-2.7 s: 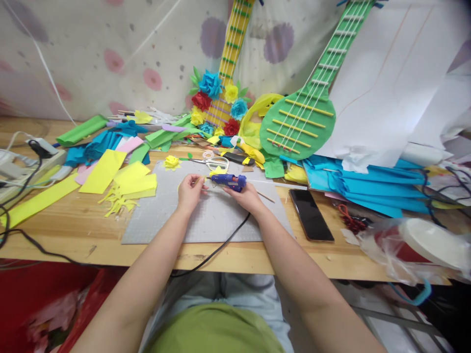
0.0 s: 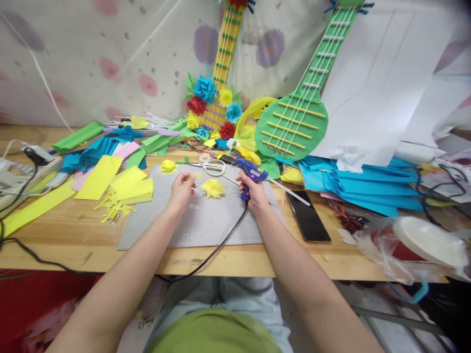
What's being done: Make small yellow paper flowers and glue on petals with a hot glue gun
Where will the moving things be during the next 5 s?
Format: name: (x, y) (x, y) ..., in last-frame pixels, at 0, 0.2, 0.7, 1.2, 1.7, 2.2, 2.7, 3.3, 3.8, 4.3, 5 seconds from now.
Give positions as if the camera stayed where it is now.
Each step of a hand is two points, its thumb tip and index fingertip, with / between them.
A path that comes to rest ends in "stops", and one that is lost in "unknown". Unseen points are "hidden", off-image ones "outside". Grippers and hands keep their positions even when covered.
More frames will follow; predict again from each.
small yellow paper petal: (195, 186) (192, 182) (205, 189) (206, 187) hidden hidden hidden hidden hidden hidden hidden
small yellow paper petal: (177, 193) (177, 193) (177, 193) (177, 193) (177, 193) (177, 193) (177, 193) (177, 193) (178, 194) (178, 193) (184, 184)
left hand: (196, 177)/(194, 178) (196, 181)/(192, 182) (208, 185)/(205, 188) (208, 187)/(204, 188) (205, 185)/(196, 179) (210, 187)/(208, 176) (211, 185)/(208, 177) (180, 171)/(179, 174) (178, 196)/(182, 188) (179, 196)/(178, 192) (190, 181)/(182, 180)
right hand: (241, 174)/(239, 179) (241, 174)/(239, 180) (241, 174)/(239, 180) (241, 174)/(239, 180) (241, 174)/(240, 179) (242, 174)/(240, 179) (241, 174)/(240, 179) (241, 174)/(239, 180) (239, 175)/(238, 181) (239, 175)/(237, 181) (234, 179)/(233, 182)

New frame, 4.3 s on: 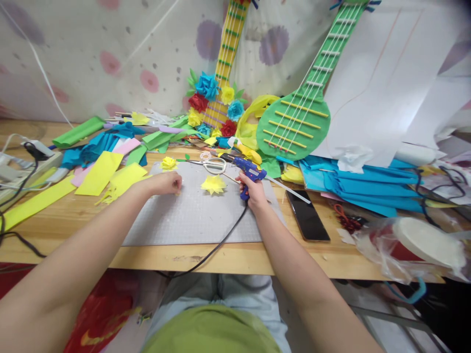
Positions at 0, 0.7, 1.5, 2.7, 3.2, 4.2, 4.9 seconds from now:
blue hot glue gun: (250, 172) (245, 173) (230, 182) (231, 181) (240, 175) (247, 172) (248, 171)
small yellow paper petal: (178, 190) (185, 181) (203, 180) (205, 180) stops
left hand: (179, 193)/(178, 189) (191, 178)/(183, 178) (203, 175)/(196, 177) (204, 178)/(198, 180) (206, 177)/(198, 179) (207, 184)/(203, 185) (208, 183)/(208, 168)
right hand: (240, 173)/(238, 179) (235, 177)/(234, 180) (222, 190)/(223, 186) (223, 188)/(225, 185) (229, 181)/(232, 188) (236, 175)/(237, 179) (238, 175)/(238, 179)

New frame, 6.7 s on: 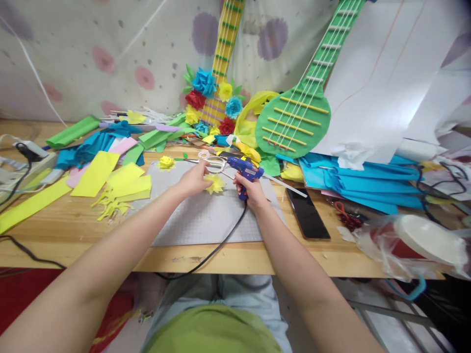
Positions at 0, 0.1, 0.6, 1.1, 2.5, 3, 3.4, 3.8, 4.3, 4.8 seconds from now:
left hand: (212, 183)/(211, 167) (212, 183)/(212, 168) (209, 182)/(211, 171) (213, 182)/(211, 170) (199, 170)/(198, 175) (209, 178)/(203, 175) (215, 184)/(208, 177) (218, 185)/(207, 174) (211, 184)/(217, 170) (214, 191)/(208, 170)

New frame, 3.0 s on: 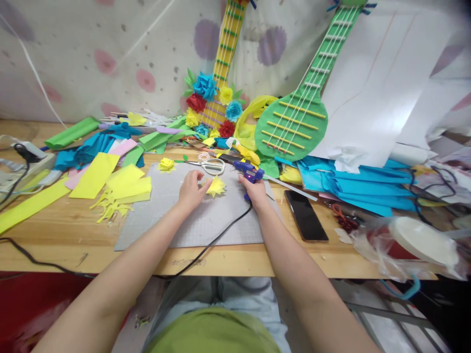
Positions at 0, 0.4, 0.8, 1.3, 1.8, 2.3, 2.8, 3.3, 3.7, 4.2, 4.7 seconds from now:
yellow paper flower: (215, 186) (213, 187) (215, 190) (216, 184) (210, 188) (206, 184) (179, 164) stops
white-handled scissors: (208, 166) (208, 166) (208, 166) (208, 166) (208, 166) (208, 166) (208, 166) (208, 166) (213, 163) stops
left hand: (209, 180)/(204, 177) (216, 187)/(208, 179) (218, 187)/(208, 176) (211, 186)/(217, 173) (214, 193)/(209, 173) (206, 190)/(206, 170) (184, 168)/(175, 155) (203, 177)/(201, 166) (214, 173)/(209, 163) (217, 167)/(210, 156) (206, 193)/(209, 184)
right hand: (240, 176)/(241, 178) (239, 177)/(243, 179) (238, 178)/(241, 179) (238, 178)/(240, 180) (238, 178)/(240, 181) (238, 178)/(239, 180) (238, 178)/(240, 181) (239, 178)/(241, 180) (240, 177)/(241, 180) (243, 177)/(247, 178) (248, 179)/(252, 179)

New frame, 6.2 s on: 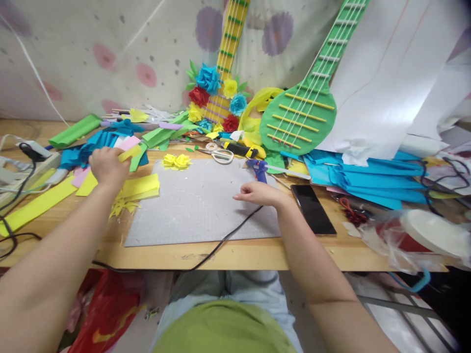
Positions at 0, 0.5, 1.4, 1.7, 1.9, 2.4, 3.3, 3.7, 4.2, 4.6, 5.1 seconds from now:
yellow paper square: (130, 153) (157, 179) (192, 157) (220, 180) (221, 182) (218, 185) stops
stack of yellow paper squares: (129, 155) (164, 178) (154, 183) stops
left hand: (136, 159)/(128, 157) (159, 180)/(157, 174) (189, 170)/(191, 171) (221, 187)/(223, 187) (220, 190)/(222, 186) (209, 185)/(208, 177) (210, 184)/(204, 174) (210, 184)/(206, 178) (216, 184)/(215, 181) (217, 187)/(215, 181) (208, 187)/(215, 182)
right hand: (233, 198)/(249, 200) (227, 201)/(238, 201) (221, 186)/(223, 173) (234, 187)/(228, 173) (232, 186)/(229, 186) (232, 185)/(231, 181) (229, 181)/(230, 175) (229, 181)/(229, 178) (221, 183)/(229, 177) (236, 183)/(234, 175) (230, 183)/(225, 175)

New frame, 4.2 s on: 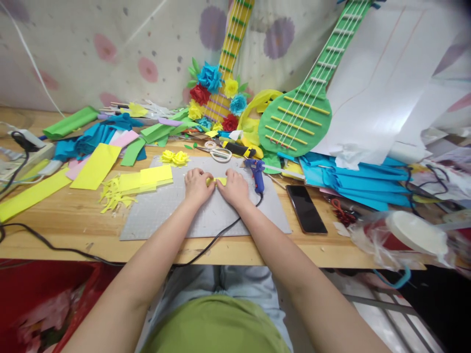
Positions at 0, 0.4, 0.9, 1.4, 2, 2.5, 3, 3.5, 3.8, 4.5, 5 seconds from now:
left hand: (214, 182)/(212, 179) (214, 184)/(212, 179) (206, 184)/(212, 179) (213, 188)/(208, 172) (212, 188)/(209, 173) (205, 184)/(210, 171) (195, 173)/(198, 167) (209, 180)/(206, 174) (207, 182)/(206, 174) (208, 185)/(209, 185) (206, 185)/(207, 185)
right hand: (219, 180)/(226, 175) (233, 181)/(231, 173) (228, 180)/(223, 173) (228, 182)/(227, 169) (221, 184)/(212, 177) (217, 183)/(212, 180) (223, 181)/(218, 182) (225, 186)/(218, 185) (219, 186)/(216, 186) stops

